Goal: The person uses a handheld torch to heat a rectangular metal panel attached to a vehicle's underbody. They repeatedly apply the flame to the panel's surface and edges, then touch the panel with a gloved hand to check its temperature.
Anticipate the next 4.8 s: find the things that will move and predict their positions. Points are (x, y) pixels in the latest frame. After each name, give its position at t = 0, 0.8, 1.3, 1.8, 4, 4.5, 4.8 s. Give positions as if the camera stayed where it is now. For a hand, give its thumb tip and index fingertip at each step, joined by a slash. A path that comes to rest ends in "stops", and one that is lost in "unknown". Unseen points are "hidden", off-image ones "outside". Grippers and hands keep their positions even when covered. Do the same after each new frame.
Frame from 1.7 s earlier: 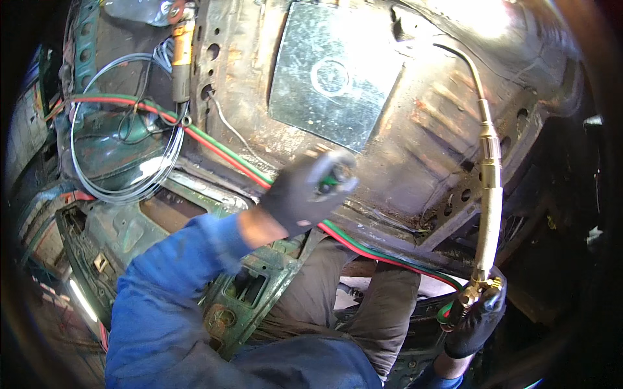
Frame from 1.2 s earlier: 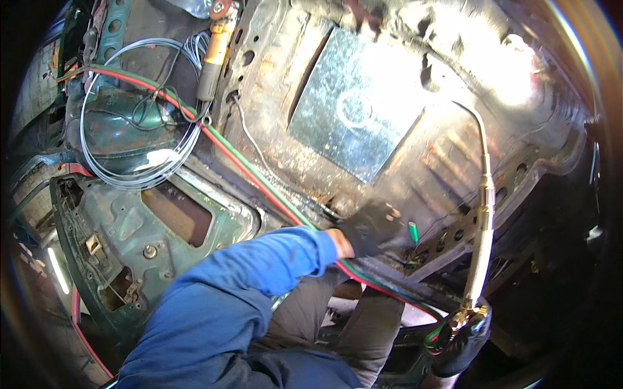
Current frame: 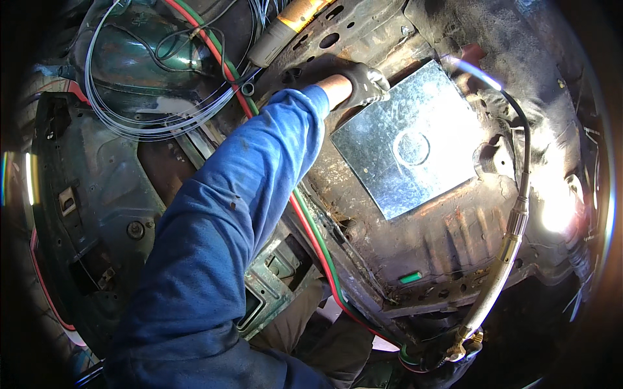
brass gas welding torch: (516, 229) (515, 228) (515, 234) (516, 237) (522, 244) (519, 237) (514, 242)
right hand: (461, 336)/(457, 334) (435, 339)/(445, 349) (459, 333)/(451, 349) (464, 338)/(453, 340) (423, 354)/(455, 339) (458, 347)/(441, 356) (458, 348)/(457, 334)

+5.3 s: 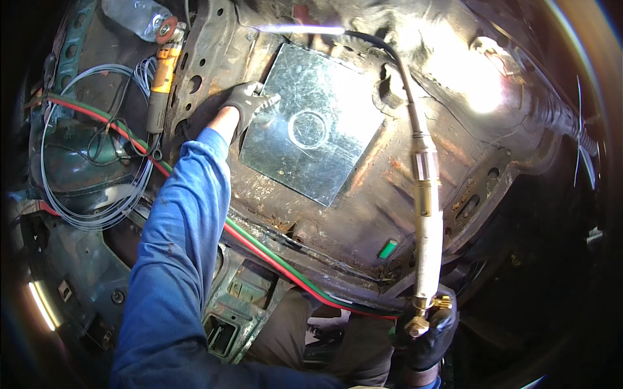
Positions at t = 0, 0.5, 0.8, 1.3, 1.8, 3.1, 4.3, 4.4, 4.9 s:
brass gas welding torch: (425, 169) (337, 181) (332, 184) (327, 176) (315, 180) (307, 172) (313, 172) stops
right hand: (453, 312)/(422, 293) (401, 320)/(379, 301) (396, 321)/(375, 301) (394, 314)/(374, 294) (381, 307)/(359, 296) (370, 301)/(358, 285) (375, 299)/(361, 284) stops

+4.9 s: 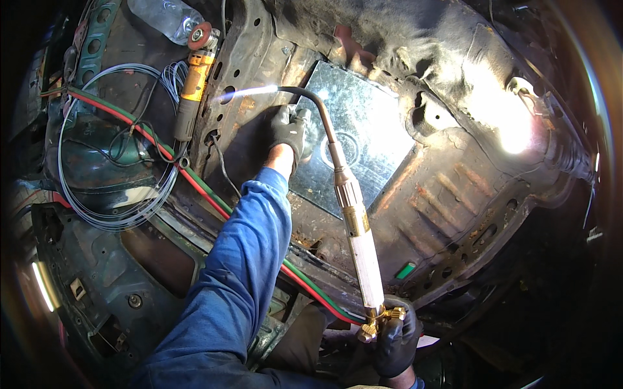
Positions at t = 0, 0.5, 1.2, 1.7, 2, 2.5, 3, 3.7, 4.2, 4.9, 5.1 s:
brass gas welding torch: (349, 196) (354, 195) (358, 193) (359, 193) (368, 190) (407, 168) (387, 156) (374, 151) stops
right hand: (397, 322)/(382, 303) (397, 320)/(384, 304) (400, 320)/(386, 302) (400, 318)/(386, 301) (401, 316)/(389, 298) (400, 289)/(399, 275) (387, 250)/(377, 245) (377, 239)/(368, 235) (375, 235)/(366, 231) stops

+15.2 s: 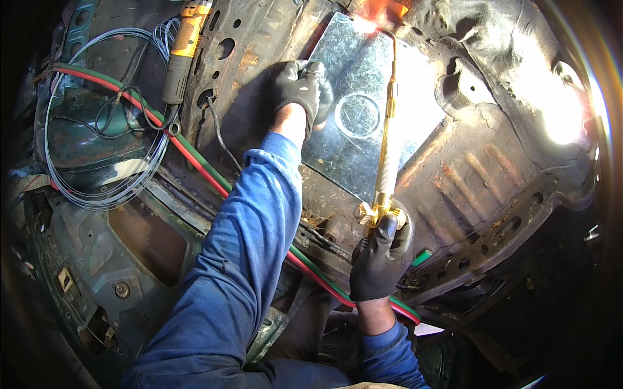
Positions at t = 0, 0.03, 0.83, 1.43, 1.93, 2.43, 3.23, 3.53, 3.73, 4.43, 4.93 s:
brass gas welding torch: (390, 110) (390, 110) (390, 106) (460, 93) (500, 132) (528, 137) (503, 126) (503, 142) (498, 150) (418, 178) (413, 209)
left hand: (320, 66)/(314, 68) (320, 67)/(314, 69) (319, 64)/(313, 65) (319, 63)/(314, 64) (296, 75)/(295, 71) (288, 112)/(287, 109) (302, 110)/(299, 107) (296, 109)/(293, 109) (291, 111)/(288, 111) (279, 109)/(274, 105) (298, 121)/(281, 108)
right hand: (393, 215)/(384, 205) (393, 215)/(384, 205) (392, 212)/(384, 202) (459, 286)/(446, 252) (493, 319)/(472, 285) (464, 334)/(468, 314) (450, 333)/(464, 309) (486, 322)/(472, 299) (486, 332)/(468, 299) (433, 347)/(416, 306) (430, 363)/(408, 326)

